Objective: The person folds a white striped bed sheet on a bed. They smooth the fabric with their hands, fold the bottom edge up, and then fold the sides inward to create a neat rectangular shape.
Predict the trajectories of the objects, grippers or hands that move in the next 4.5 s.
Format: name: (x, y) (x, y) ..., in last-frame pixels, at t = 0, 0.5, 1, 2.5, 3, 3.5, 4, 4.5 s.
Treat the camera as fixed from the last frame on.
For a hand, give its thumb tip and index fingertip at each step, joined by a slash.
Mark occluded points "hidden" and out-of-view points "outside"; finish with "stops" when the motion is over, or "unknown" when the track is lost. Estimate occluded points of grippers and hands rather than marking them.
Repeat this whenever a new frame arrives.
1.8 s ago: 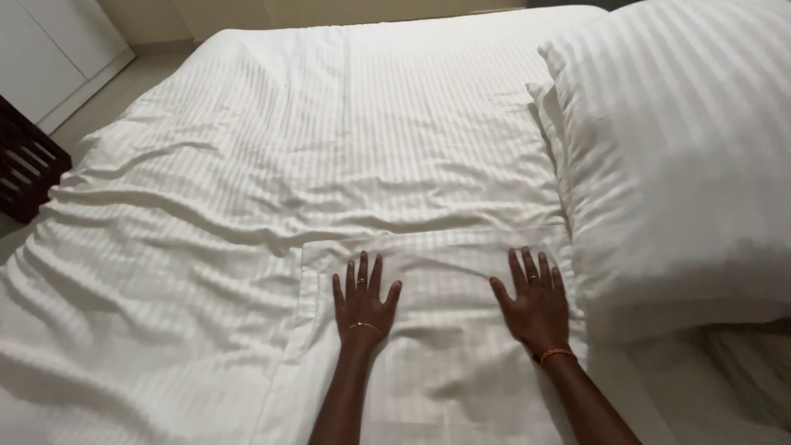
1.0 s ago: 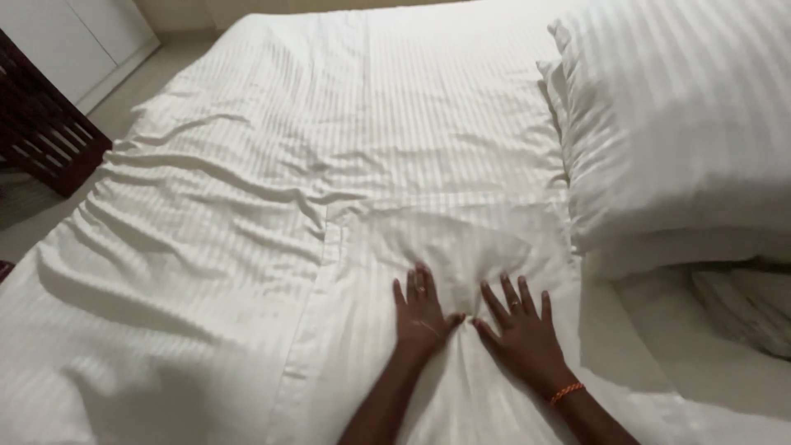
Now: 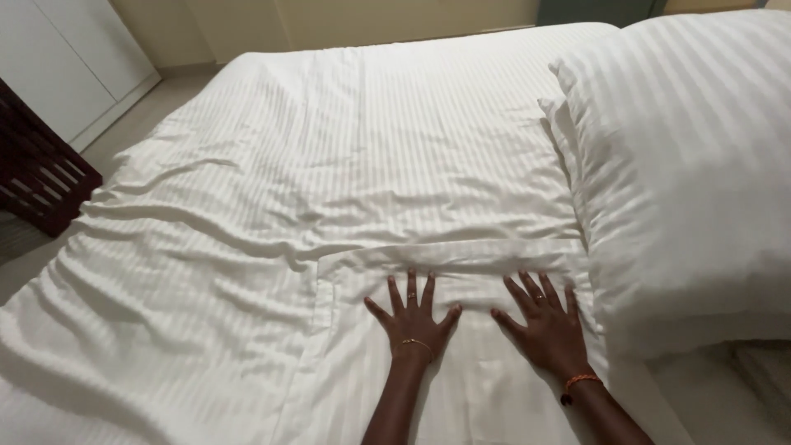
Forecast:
left hand: (460, 309)/(430, 272) (455, 279)/(427, 248) (462, 309)/(432, 266) outside outside outside/(347, 406) outside outside
right hand: (493, 316)/(508, 276) (483, 283)/(499, 246) (498, 305)/(501, 269) outside outside outside/(594, 422) outside outside

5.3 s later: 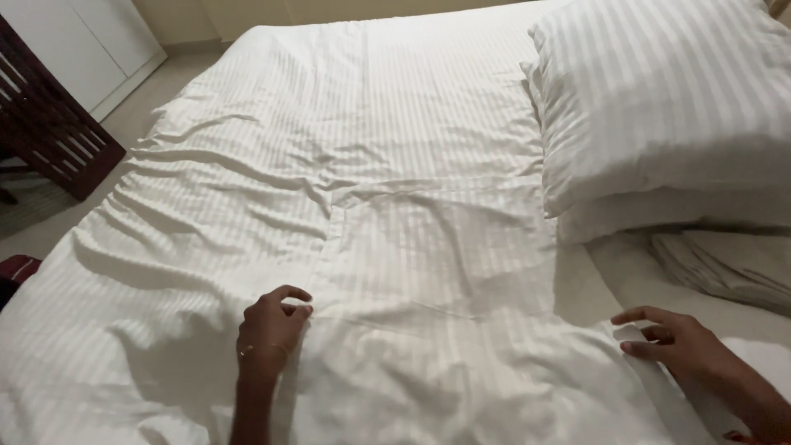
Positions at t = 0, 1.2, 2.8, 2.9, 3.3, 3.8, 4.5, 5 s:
white striped hemmed sheet: (460, 328) (484, 230) (475, 361) (475, 361) (475, 361) (494, 369) (479, 377) (484, 375)
left hand: (309, 310)/(306, 300) (203, 271)/(203, 233) unknown

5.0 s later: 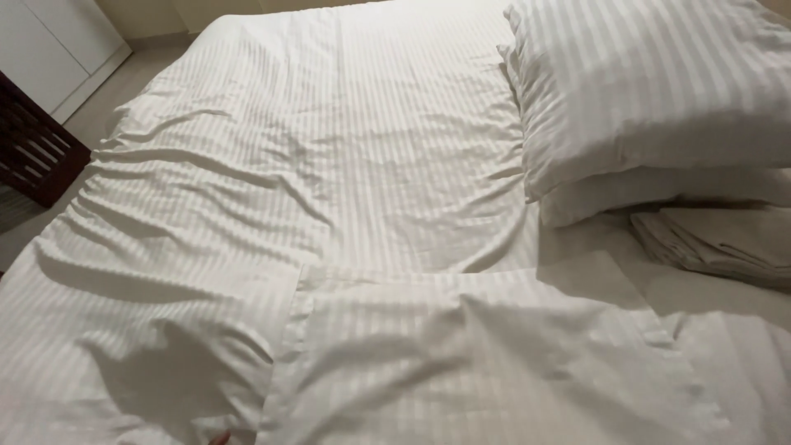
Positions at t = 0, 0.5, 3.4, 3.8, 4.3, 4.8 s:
white striped hemmed sheet: (467, 351) (471, 329) (471, 329) (472, 314) (474, 331) (475, 346)

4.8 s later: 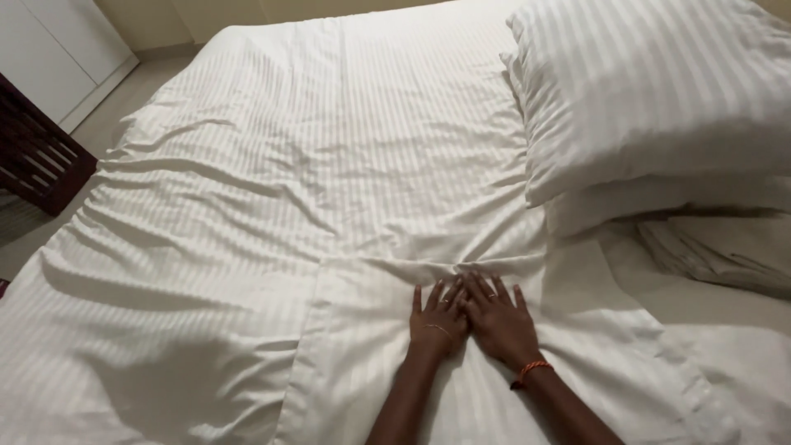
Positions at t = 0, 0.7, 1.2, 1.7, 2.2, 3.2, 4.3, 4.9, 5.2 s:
left hand: (465, 326)/(462, 293) (446, 303)/(422, 265) (490, 424)/(480, 380) (485, 430)/(456, 369) (485, 388)/(470, 339) (465, 284)/(464, 256) (466, 282)/(462, 252) (509, 363)/(488, 326) (522, 370)/(501, 332)
right hand: (466, 317)/(461, 291) (514, 294)/(535, 258) (492, 428)/(495, 379) unknown

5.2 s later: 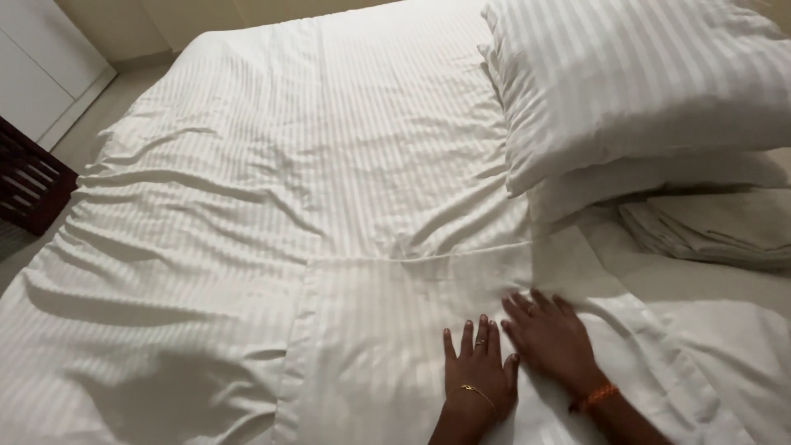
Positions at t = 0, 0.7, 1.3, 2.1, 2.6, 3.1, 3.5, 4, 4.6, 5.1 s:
left hand: (513, 359)/(491, 323) (465, 299)/(448, 262) (405, 383)/(392, 350) (388, 289)/(360, 264) (396, 315)/(358, 282) (510, 429)/(484, 371) (452, 415)/(419, 358) (395, 441)/(354, 393) (454, 348)/(445, 321) (447, 300)/(443, 271)
right hand: (511, 324)/(508, 295) (516, 284)/(532, 252) (421, 403)/(425, 359) (407, 303)/(406, 275) (504, 294)/(513, 261) (494, 405)/(489, 362) (537, 399)/(542, 342) (580, 397)/(613, 342) (455, 350)/(452, 316) (459, 300)/(460, 269)

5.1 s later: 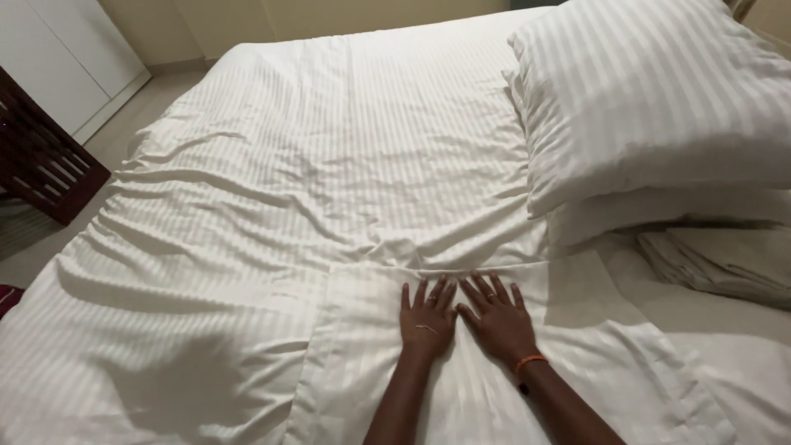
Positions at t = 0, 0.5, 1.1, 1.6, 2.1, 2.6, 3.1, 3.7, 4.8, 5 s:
white striped hemmed sheet: (482, 354) (482, 354) (482, 354) (482, 354) (482, 354) (474, 336) (477, 340) stops
left hand: (451, 307)/(449, 279) (417, 290)/(396, 263) (475, 369)/(459, 338) (404, 347)/(380, 315) (362, 275)/(331, 257) (328, 262)/(321, 270) (333, 254)/(321, 280) (331, 257)/(320, 270) (331, 266)/(326, 265) (339, 264)/(323, 263)
right hand: (463, 308)/(466, 278) (529, 292)/(541, 257) (477, 366)/(473, 337) (550, 349)/(561, 313) (580, 258)/(601, 258) (590, 248)/(598, 245) stops

